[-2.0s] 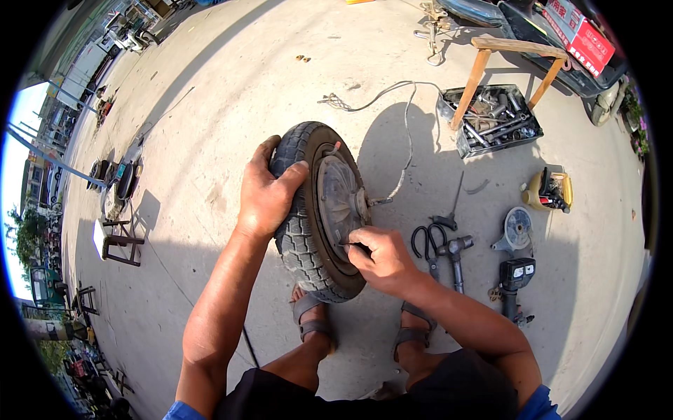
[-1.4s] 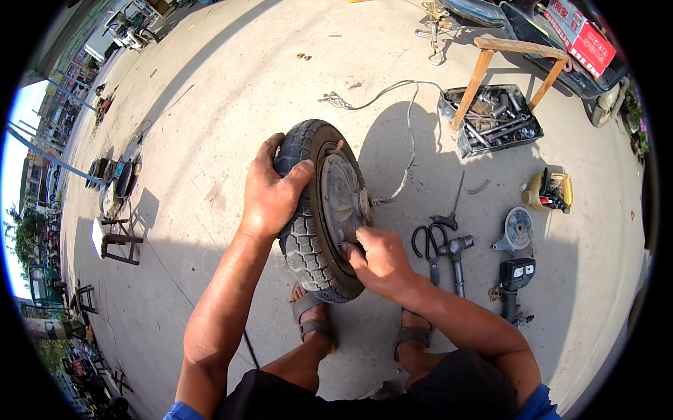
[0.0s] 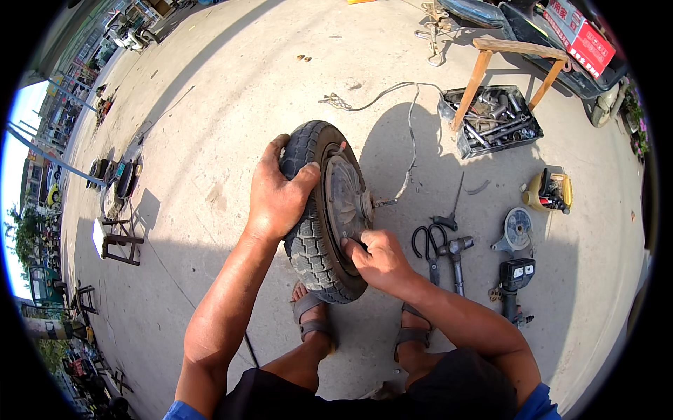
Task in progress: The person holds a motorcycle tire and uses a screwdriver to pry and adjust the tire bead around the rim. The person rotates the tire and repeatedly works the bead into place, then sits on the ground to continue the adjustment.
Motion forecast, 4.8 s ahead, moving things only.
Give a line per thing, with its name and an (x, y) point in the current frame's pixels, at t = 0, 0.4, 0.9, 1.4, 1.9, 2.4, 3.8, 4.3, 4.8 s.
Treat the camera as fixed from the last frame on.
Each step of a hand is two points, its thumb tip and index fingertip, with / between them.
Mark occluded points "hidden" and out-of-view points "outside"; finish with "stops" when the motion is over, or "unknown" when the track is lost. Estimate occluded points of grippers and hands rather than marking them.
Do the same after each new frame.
small dark screwdriver bit: (359, 244) (361, 244) (363, 244) (361, 243) (363, 242) (361, 241) (363, 242) (363, 239) (430, 189)
left hand: (316, 167)/(288, 140) (315, 167)/(288, 140) (315, 166)/(288, 140) (317, 166)/(289, 140) (316, 166)/(289, 140) (315, 167)/(288, 140) (317, 163)/(290, 138) (320, 156)/(292, 132) (308, 150)/(285, 132)
right hand: (346, 242)/(362, 253) (345, 243)/(363, 254) (347, 243)/(365, 255) (347, 243)/(366, 254) (347, 243)/(363, 255) (349, 243)/(364, 255) (349, 241)/(366, 254) (347, 242)/(356, 248) (431, 197)/(430, 195)

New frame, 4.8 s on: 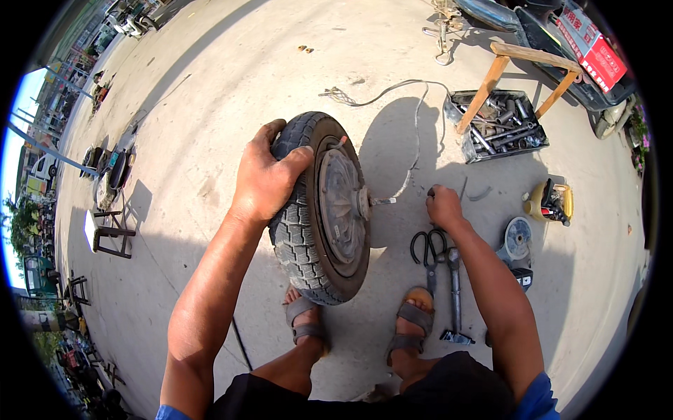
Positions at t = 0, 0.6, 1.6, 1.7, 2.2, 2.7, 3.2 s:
scooter wheel with black tire and hub motor: (320, 208) (317, 203) (330, 186) (326, 183) (306, 191) (313, 241) (312, 222)
small dark screwdriver bit: (430, 192) (423, 183) (378, 248) (374, 243) (378, 244) (383, 245) (390, 247)
left hand: (306, 150)/(282, 128) (301, 137)/(280, 120) (302, 132)/(276, 135) (347, 228)/(285, 185) (310, 232)/(267, 210) (310, 256)/(263, 233) (304, 199)/(269, 186)
right hand: (430, 200)/(430, 197) (422, 195)/(420, 194) (378, 254)/(373, 249) (375, 254)/(374, 243) (348, 275)/(363, 248) (339, 335)/(366, 304) (380, 250)/(369, 239)

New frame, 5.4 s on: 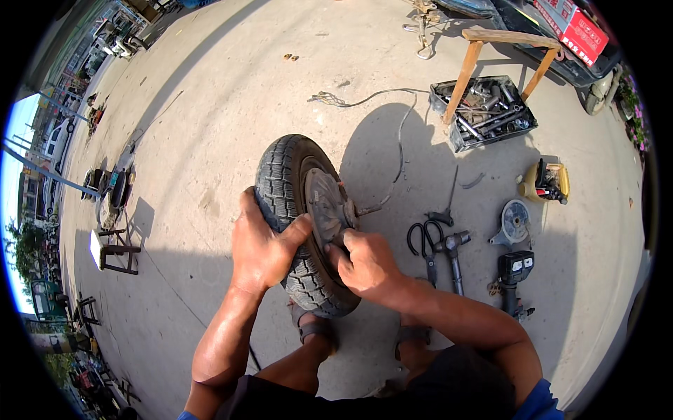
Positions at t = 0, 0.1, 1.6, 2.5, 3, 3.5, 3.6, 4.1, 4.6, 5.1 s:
small dark screwdriver bit: (341, 246) (340, 246) (347, 247) stops
right hand: (328, 248)/(345, 251) (328, 248)/(344, 251) (333, 249)/(347, 256) (334, 250)/(338, 255) (331, 249)/(337, 254) (332, 247)/(333, 253) (331, 247)/(330, 254) (339, 246)/(338, 253) stops

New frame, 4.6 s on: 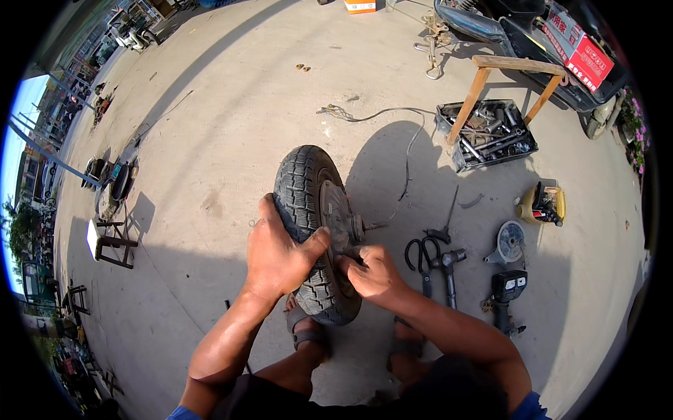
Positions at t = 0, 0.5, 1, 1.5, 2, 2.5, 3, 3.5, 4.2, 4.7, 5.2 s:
small dark screwdriver bit: (355, 258) (354, 257) (354, 257) (353, 258) (353, 257) (355, 257) (354, 257) (353, 256) (353, 257) (416, 213) (413, 203)
left hand: (321, 234)/(281, 205) (318, 233)/(279, 204) (319, 231)/(278, 205) (319, 232)/(279, 202) (321, 233)/(280, 203) (318, 234)/(280, 203) (318, 234)/(280, 203) (317, 233)/(279, 202) (319, 230)/(279, 206) (310, 231)/(275, 202) (309, 224)/(274, 197)
right hand: (339, 261)/(340, 265) (337, 256)/(338, 260) (338, 258)/(340, 264) (338, 259)/(342, 266) (339, 259)/(346, 269) (339, 258)/(342, 268) (340, 260)/(342, 270) (337, 259)/(337, 266) (336, 257)/(342, 269) (415, 220)/(417, 216) (414, 207)/(413, 207)

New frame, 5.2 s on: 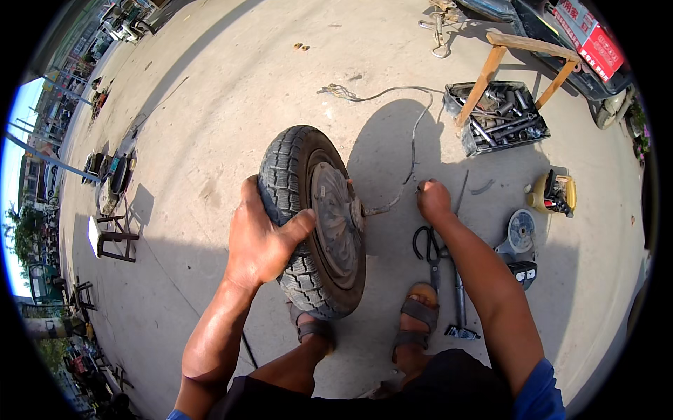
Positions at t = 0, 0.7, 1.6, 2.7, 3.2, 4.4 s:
small dark screwdriver bit: (421, 187) (370, 269) (366, 268) (364, 273) stops
right hand: (422, 192)/(421, 191) (361, 272)/(370, 265) (349, 271)/(352, 274) (352, 275)/(360, 276) stops

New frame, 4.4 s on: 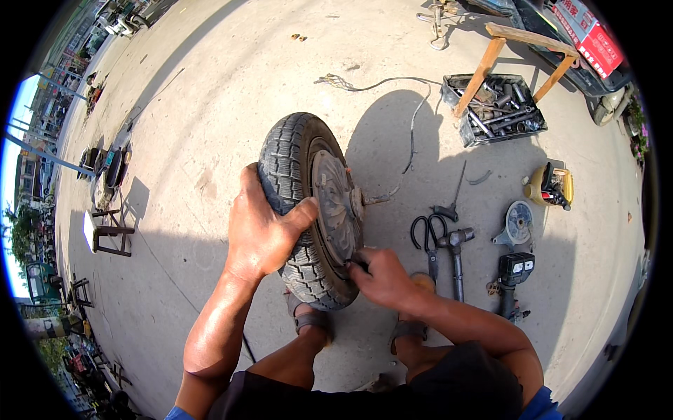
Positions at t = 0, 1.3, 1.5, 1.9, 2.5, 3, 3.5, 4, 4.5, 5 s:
long T-handle screwdriver with green and black grip: (455, 198) (455, 198) (455, 198) (457, 195) (458, 197) (428, 237) (407, 254) (405, 258) (400, 258) (400, 246)
left hand: (309, 203)/(270, 179) (302, 204)/(268, 176) (302, 204)/(267, 175) (293, 199)/(264, 174) (294, 196)/(263, 175) (283, 194)/(258, 173) (286, 195)/(258, 173) stops
right hand: (350, 264)/(355, 265) (346, 265)/(352, 266) (345, 265)/(352, 267) (440, 214)/(440, 204) (456, 210)/(460, 200) (447, 240)/(443, 237) (422, 257)/(418, 252) (422, 262)/(419, 256) (421, 264)/(414, 255) (414, 248)/(416, 237)

